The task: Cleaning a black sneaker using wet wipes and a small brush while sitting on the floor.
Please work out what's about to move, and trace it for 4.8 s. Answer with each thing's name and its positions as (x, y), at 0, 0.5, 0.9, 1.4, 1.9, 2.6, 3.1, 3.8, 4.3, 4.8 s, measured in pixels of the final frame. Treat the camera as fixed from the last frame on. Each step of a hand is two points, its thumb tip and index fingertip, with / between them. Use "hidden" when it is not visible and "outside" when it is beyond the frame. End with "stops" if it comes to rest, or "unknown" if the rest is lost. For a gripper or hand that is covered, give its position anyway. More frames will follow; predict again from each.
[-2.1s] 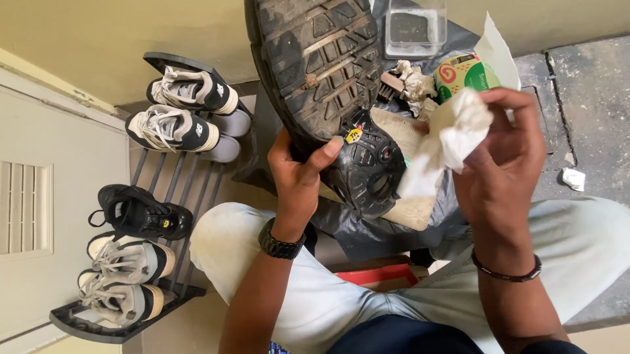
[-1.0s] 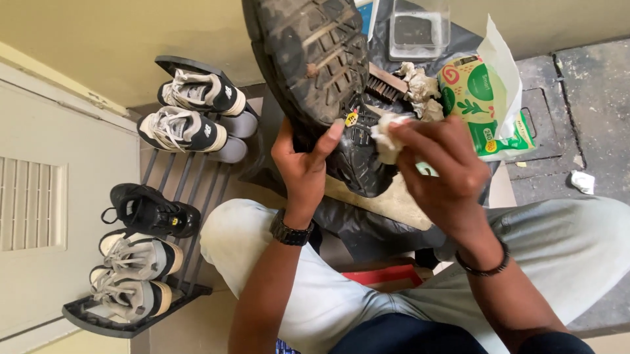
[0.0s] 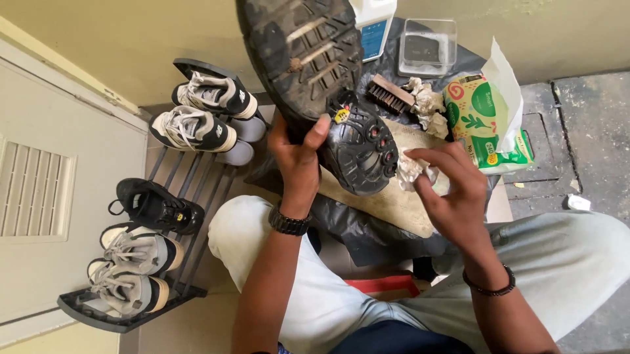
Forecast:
black sneaker: (320, 93) (379, 110) (379, 119) (376, 114) (341, 106) (399, 90) (306, 113) (145, 153) (154, 156) (152, 170)
crumpled white wet wipe: (412, 170) (439, 158) (435, 180) (445, 172) (459, 204) (455, 191) (382, 238) (208, 176) (200, 168) (197, 178)
left hand: (325, 114)/(303, 92) (372, 150)/(363, 135) (364, 157)/(355, 149) (391, 176)/(361, 108) (364, 145)/(351, 109) (304, 153)/(251, 103) (306, 184)/(272, 155) (151, 184)/(124, 185) (156, 173)/(143, 179) (167, 187)/(155, 185)
right hand: (424, 170)/(409, 154) (450, 138)/(419, 126) (425, 151)/(406, 134) (433, 138)/(438, 130) (439, 178)/(436, 126) (414, 166)/(463, 135) (377, 198)/(380, 158) (186, 159)/(179, 150) (179, 152)/(180, 148) (163, 162)/(175, 157)

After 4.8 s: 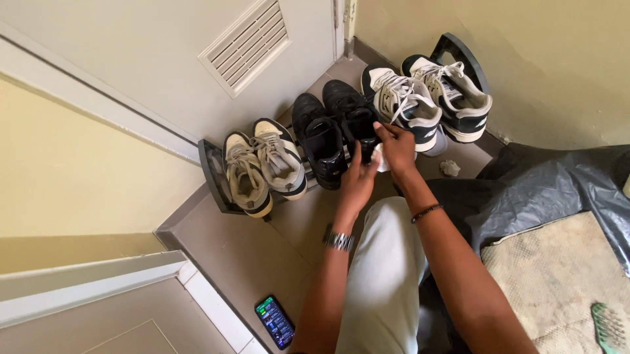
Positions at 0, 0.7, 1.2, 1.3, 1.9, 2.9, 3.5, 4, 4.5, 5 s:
black sneaker: (351, 116) (356, 125) (356, 125) (356, 125) (368, 120) outside outside outside outside outside
crumpled white wet wipe: (380, 157) (414, 202) (444, 225) (462, 241) (588, 291) hidden outside stops
small green brush: (607, 329) (607, 329) (607, 329) (607, 329) (607, 329) (607, 329) (607, 329) (602, 338) outside outside
left hand: (378, 160)/(359, 141) (349, 159)/(344, 164) (347, 142)/(339, 146) (346, 136)/(345, 142) (396, 157)/(387, 149) outside outside outside outside (626, 281)/outside
right hand: (372, 123)/(378, 123) (415, 173)/(406, 172) (450, 195)/(436, 194) (472, 212)/(457, 208) (578, 303)/(609, 288) outside outside outside outside outside

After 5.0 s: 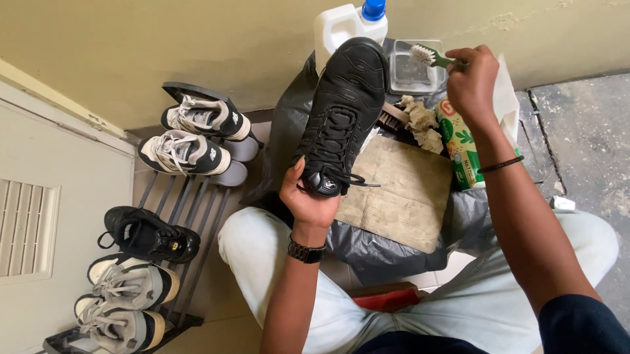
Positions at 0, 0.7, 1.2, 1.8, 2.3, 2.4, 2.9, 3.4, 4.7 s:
black sneaker: (342, 116) (348, 124) (328, 131) (329, 145) (332, 147) (327, 148) (332, 143) (329, 146) (333, 149)
small green brush: (436, 59) (456, 66) (464, 64) (432, 98) (348, 164) (368, 138) (348, 163) (392, 114) (387, 214)
left hand: (302, 162)/(316, 135) (327, 175)/(327, 144) (354, 187)/(356, 180) (364, 184)/(366, 173) (359, 191)/(369, 176) (363, 186)/(368, 178) (370, 194)/(370, 188) (365, 188)/(367, 183) (366, 199)/(372, 190)
right hand: (459, 66)/(448, 53) (479, 75)/(469, 68) (471, 85)/(479, 79) (436, 88)/(449, 88) (356, 154)/(374, 149) (378, 128)/(395, 124) (357, 152)/(371, 146) (402, 105)/(422, 107) (379, 163)/(357, 145)

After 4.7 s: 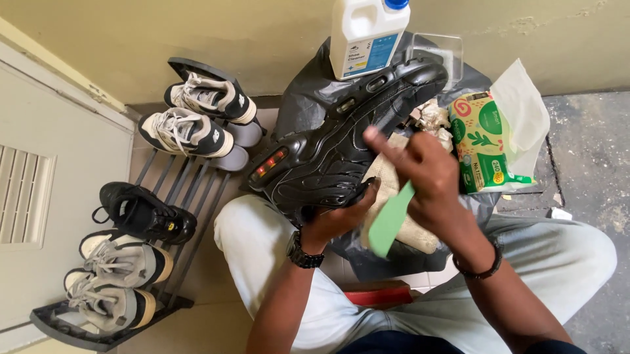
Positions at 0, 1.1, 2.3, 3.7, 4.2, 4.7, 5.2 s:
small green brush: (396, 211) (417, 197) (433, 142) (361, 179) (384, 153) (433, 119) (427, 111)
left hand: (372, 195)/(379, 186) (367, 200)/(372, 188) (362, 187)/(365, 177) (366, 183)/(361, 180) (365, 185)/(359, 175) (367, 191)/(367, 183) (360, 186)/(364, 181)
right hand: (392, 158)/(372, 138) (419, 135)/(395, 120) (432, 152)/(449, 137) (376, 173)/(391, 171) (400, 153)/(416, 152) (450, 121)/(467, 125) (451, 116)/(464, 124)

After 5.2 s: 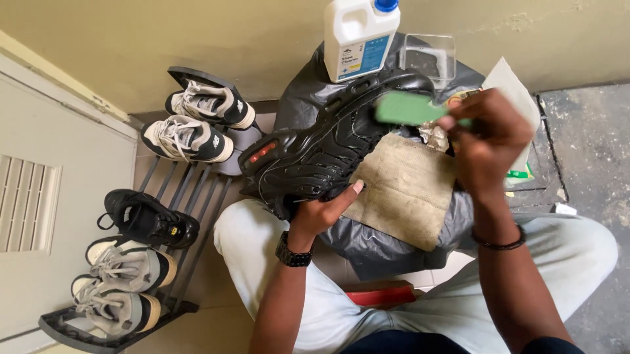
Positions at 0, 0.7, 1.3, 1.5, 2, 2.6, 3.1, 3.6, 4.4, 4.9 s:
black sneaker: (333, 143) (329, 144) (330, 138) (341, 124) (348, 118) (350, 126) (349, 130) (340, 125) (342, 119) (340, 132)
small green brush: (418, 111) (434, 107) (438, 93) (459, 101) (380, 162) (370, 186) (371, 176) (374, 163) (349, 223) (360, 170)
left hand: (357, 187)/(360, 181) (355, 188)/(361, 182) (358, 188)/(357, 182) (320, 178)/(312, 155) (289, 150)/(306, 130) (288, 155)/(325, 138) (290, 155)/(327, 136) (278, 152)/(322, 129) (283, 152)/(322, 134) (286, 150)/(329, 133)
right hand: (442, 115)/(455, 123) (450, 108)/(468, 104) (464, 90)/(478, 100) (471, 103)/(498, 95) (396, 152)/(411, 149) (427, 156)/(415, 170) (431, 148)/(418, 162) (434, 130)/(411, 144) (366, 198)/(355, 208) (400, 131)/(378, 142)

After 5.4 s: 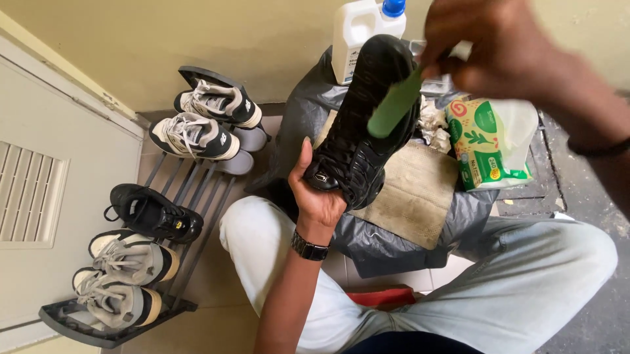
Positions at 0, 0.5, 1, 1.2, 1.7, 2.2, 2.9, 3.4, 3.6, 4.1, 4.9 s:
black sneaker: (362, 123) (359, 123) (319, 111) (315, 114) (315, 113) (327, 105) (322, 106) (319, 109) (324, 109) (321, 107) (344, 108)
crumpled white wet wipe: hidden hidden (370, 127) (370, 127) (379, 111) (354, 132) (366, 175) (345, 203) (370, 184) (357, 196) (364, 162)
small green brush: (399, 100) (420, 84) (422, 132) (410, 141) (413, 145) (416, 151) stops
left hand: (305, 140)/(350, 124) (304, 140)/(340, 123) (263, 147)/(289, 121) (261, 146)/(287, 120) (268, 144)/(288, 120) (275, 139)/(308, 121) (275, 142)/(302, 117) (270, 145)/(296, 118) (277, 144)/(303, 117) (274, 145)/(301, 118) (293, 146)/(323, 126)
right hand: (435, 61)/(428, 72) (454, 55)/(452, 49) (429, 147)/(445, 147) (418, 157)/(435, 152) (379, 131)/(387, 121) (341, 163)/(323, 148) (352, 177)/(361, 157) (339, 203)/(332, 190) (366, 185)/(362, 166) (352, 201)/(348, 184) (365, 162)/(351, 148)

